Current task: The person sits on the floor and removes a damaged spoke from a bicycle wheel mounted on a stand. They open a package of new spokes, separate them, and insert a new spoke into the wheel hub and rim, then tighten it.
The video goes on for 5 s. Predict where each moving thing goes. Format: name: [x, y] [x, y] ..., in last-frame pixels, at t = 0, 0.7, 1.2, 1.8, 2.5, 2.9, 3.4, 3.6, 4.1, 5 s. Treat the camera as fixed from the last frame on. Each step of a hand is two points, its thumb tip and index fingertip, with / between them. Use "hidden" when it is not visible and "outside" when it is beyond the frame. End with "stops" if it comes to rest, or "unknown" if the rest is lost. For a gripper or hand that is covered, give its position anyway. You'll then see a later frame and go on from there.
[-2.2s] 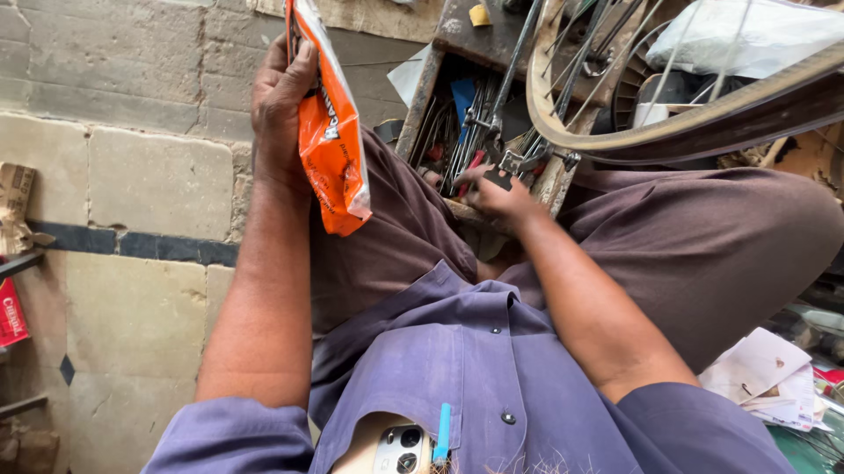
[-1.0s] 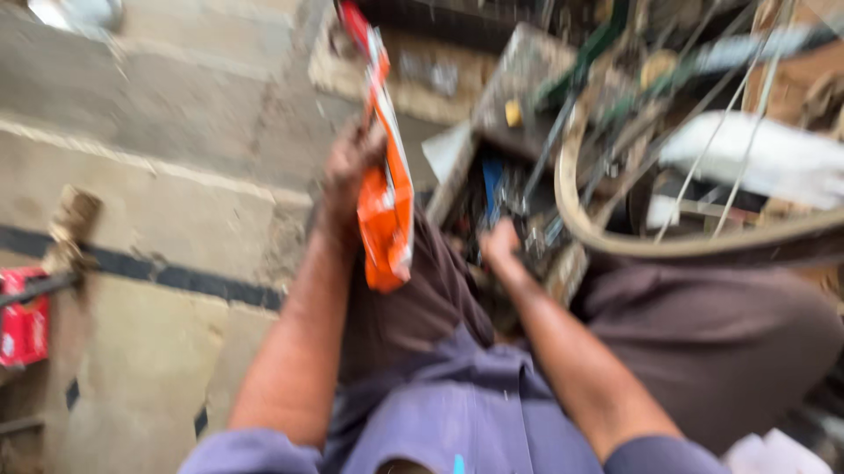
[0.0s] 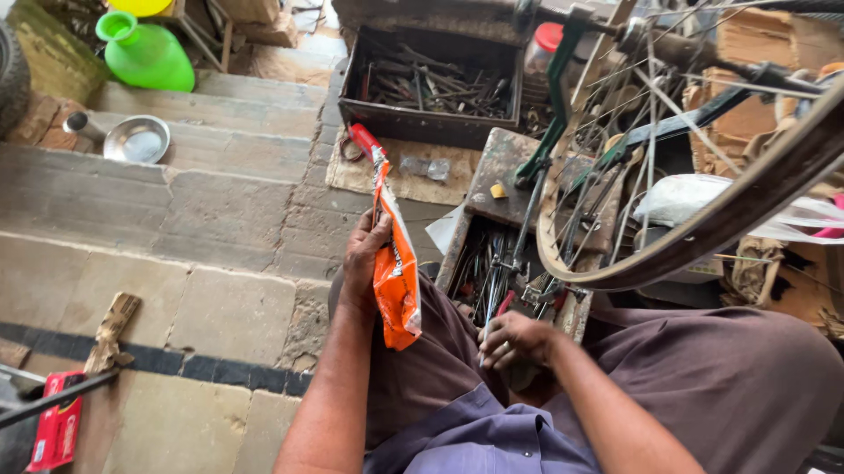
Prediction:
orange plastic spoke packet: [393, 257] [399, 253] [397, 253] [403, 243] [396, 249] [397, 248] [397, 241] [397, 241] [401, 240] [396, 248]
single metal spoke: [489, 313] [483, 325] [598, 313] [629, 217] [602, 196] [601, 202] [597, 195] [601, 196] [604, 194] [591, 200]
left hand: [384, 215]/[389, 207] [392, 212]/[397, 207] [392, 207]/[398, 197] [400, 203]/[407, 195] [397, 197]/[406, 189] [397, 199]/[406, 190] [398, 198]/[405, 190] [396, 197]/[402, 190] [400, 199]/[407, 192] [395, 208]/[400, 195]
right hand: [489, 340]/[487, 338] [475, 323]/[468, 324] [542, 331]/[543, 328] [615, 221]/[615, 207] [587, 221]/[587, 198] [588, 226]/[587, 208] [584, 227]/[584, 208] [586, 228]/[585, 207] [585, 228]/[580, 210] [575, 232]/[569, 216]

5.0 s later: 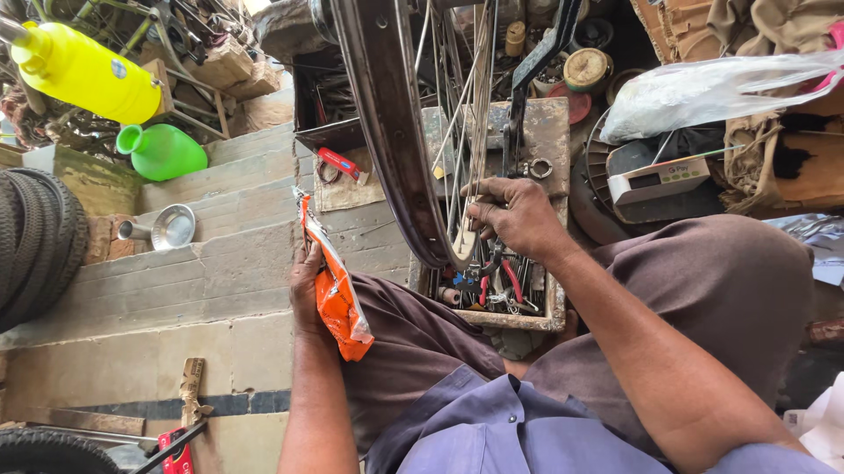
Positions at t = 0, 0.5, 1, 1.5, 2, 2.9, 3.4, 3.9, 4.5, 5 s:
orange plastic spoke packet: [331, 279] [331, 281] [327, 282] [324, 270] [320, 269] [328, 288] [330, 287] [326, 291] stops
single metal spoke: [475, 171] [508, 154] [555, 107] [537, 146] [581, 171] [538, 259] hidden hidden hidden hidden
red-handled pliers: [498, 276] [498, 276] [498, 276] [498, 276] [498, 276] [498, 276] [498, 276] [480, 253] [439, 264] [439, 264]
left hand: [314, 246]/[318, 232] [313, 248]/[317, 234] [309, 248]/[314, 230] [303, 241]/[313, 233] [298, 239]/[306, 228] [302, 246]/[311, 239] [304, 241]/[309, 231] [302, 247]/[308, 244] [293, 250]/[304, 250] [295, 253]/[309, 259]
right hand: [471, 207]/[464, 193] [494, 188]/[487, 174] [505, 177]/[499, 162] [518, 166]/[514, 155] [547, 208]/[556, 194] [539, 268]/[543, 256] [512, 278]/[529, 269] [489, 260]/[502, 253] [497, 292]/[502, 280] [471, 269]/[472, 259]

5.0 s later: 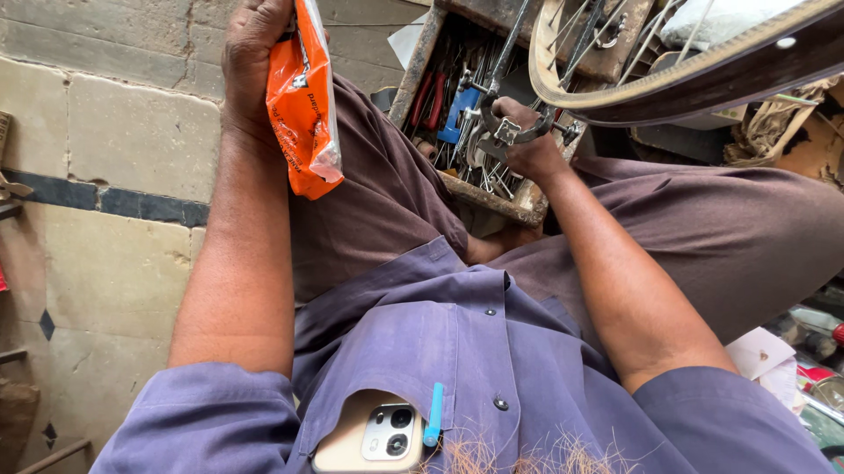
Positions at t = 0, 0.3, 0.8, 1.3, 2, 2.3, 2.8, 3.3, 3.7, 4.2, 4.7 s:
orange plastic spoke packet: [303, 90] [304, 90] [294, 95] [253, 104] [231, 120] [238, 116] [241, 113] [248, 111] [249, 113] [251, 98] [262, 100]
bundle of metal spokes: hidden hidden hidden hidden hidden hidden [448, 108] [403, 121] [372, 128] [456, 182] [804, 112]
left hand: outside/[298, 16] outside/[293, 15] [280, 1]/[291, 19] [266, 34]/[278, 16] [248, 49]/[265, 37] [243, 33]/[263, 22] [245, 35]/[264, 23] [252, 35]/[272, 26] [252, 35]/[274, 28] [259, 27]/[275, 21] [266, 32]/[282, 29]
right hand: [479, 139]/[486, 127] [462, 170]/[461, 161] [482, 141]/[482, 132] [491, 114]/[492, 106] [483, 117]/[492, 91] [474, 112]/[477, 95] [454, 132]/[464, 135] [415, 129]/[402, 136] [380, 157]/[370, 123] [423, 181]/[413, 161] [802, 114]/[784, 137]

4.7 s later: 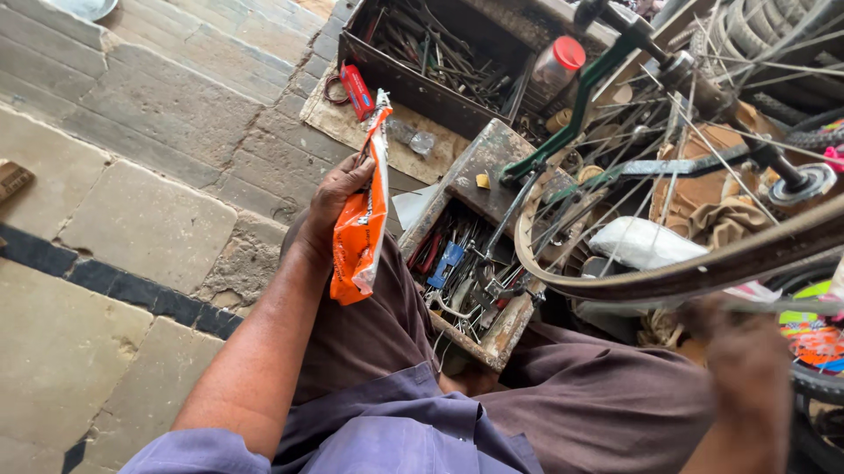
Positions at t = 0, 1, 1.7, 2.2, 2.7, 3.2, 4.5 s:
orange plastic spoke packet: [363, 207] [387, 180] [385, 295] [386, 421] [402, 420] stops
bundle of metal spokes: [712, 305] [662, 167] [750, 268] [776, 317] [687, 341] [684, 318] [643, 206]
left hand: [368, 161]/[377, 162] [371, 144]/[384, 141] [379, 280]/[383, 249] [398, 398]/[391, 368] [560, 400]/[564, 370] [543, 369]/[542, 355] [521, 351]/[514, 345]
right hand: [712, 306]/[701, 319] [641, 207]/[639, 207] [784, 250]/[763, 249] [813, 308]/[824, 280] [631, 356]/[656, 311] [595, 348]/[607, 318] [637, 214]/[657, 186]

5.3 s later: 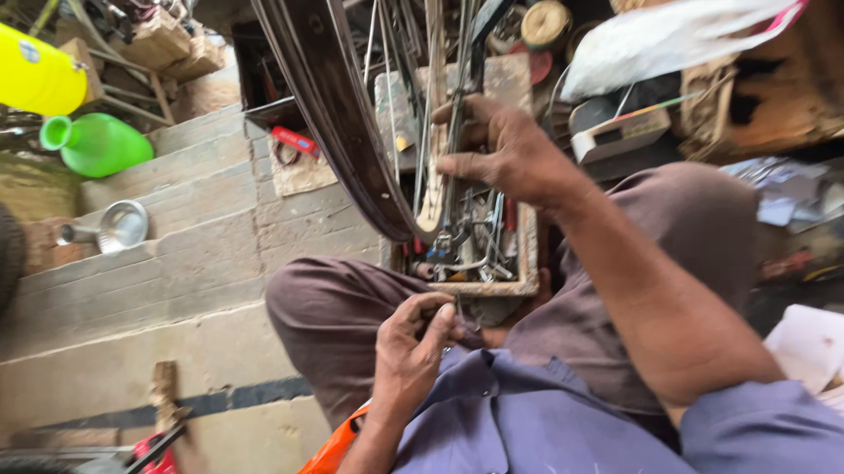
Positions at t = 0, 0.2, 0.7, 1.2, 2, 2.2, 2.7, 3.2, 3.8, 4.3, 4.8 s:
bundle of metal spokes: [456, 112] [455, 102] [452, 81] [465, 67] hidden hidden hidden [266, 318] [250, 335] outside [77, 466]
left hand: [450, 309]/[453, 303] [446, 311]/[451, 304] [450, 313]/[452, 307] [446, 315]/[450, 309] [100, 455]/[375, 211] outside/[122, 423] [251, 357]/[311, 288] [264, 326]/[268, 302] [260, 351]/[279, 322] outside/[91, 447] [101, 450]/[124, 424]
right hand: [437, 166]/[434, 122] [437, 164]/[435, 124] [440, 168]/[429, 132] [435, 167]/[424, 127] [452, 176]/[439, 153] [476, 160]/[459, 140] [529, 206]/[505, 217] [396, 323]/[375, 301] [369, 304]/[361, 324] [331, 304]/[315, 234] [317, 396]/[281, 312]

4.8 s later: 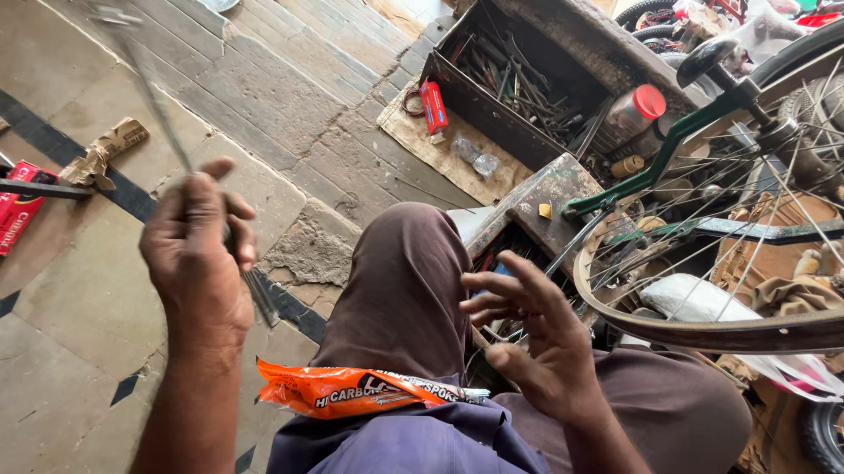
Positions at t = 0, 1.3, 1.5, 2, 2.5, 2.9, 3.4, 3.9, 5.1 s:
orange plastic spoke packet: [367, 391] [360, 354] [375, 337] [375, 325] [380, 327] [415, 319] [420, 341] [487, 285] [480, 289]
bundle of metal spokes: [189, 171] [277, 297] [281, 298] [258, 322] [273, 327] stops
left hand: [207, 178]/[232, 176] [286, 293]/[290, 297] [288, 297]/[294, 289] [261, 310]/[267, 310] [274, 276]/[280, 276] [397, 353]/[385, 308] [463, 307]/[466, 298] [475, 311]/[473, 274] [463, 308]/[470, 278]
right hand: [489, 352]/[505, 257] [446, 313]/[443, 298] [464, 293]/[457, 274] [482, 268]/[470, 270] [486, 271]/[474, 265] [495, 275]/[484, 266] [487, 294]/[495, 276] [488, 295]/[488, 284] [473, 304]/[484, 296]

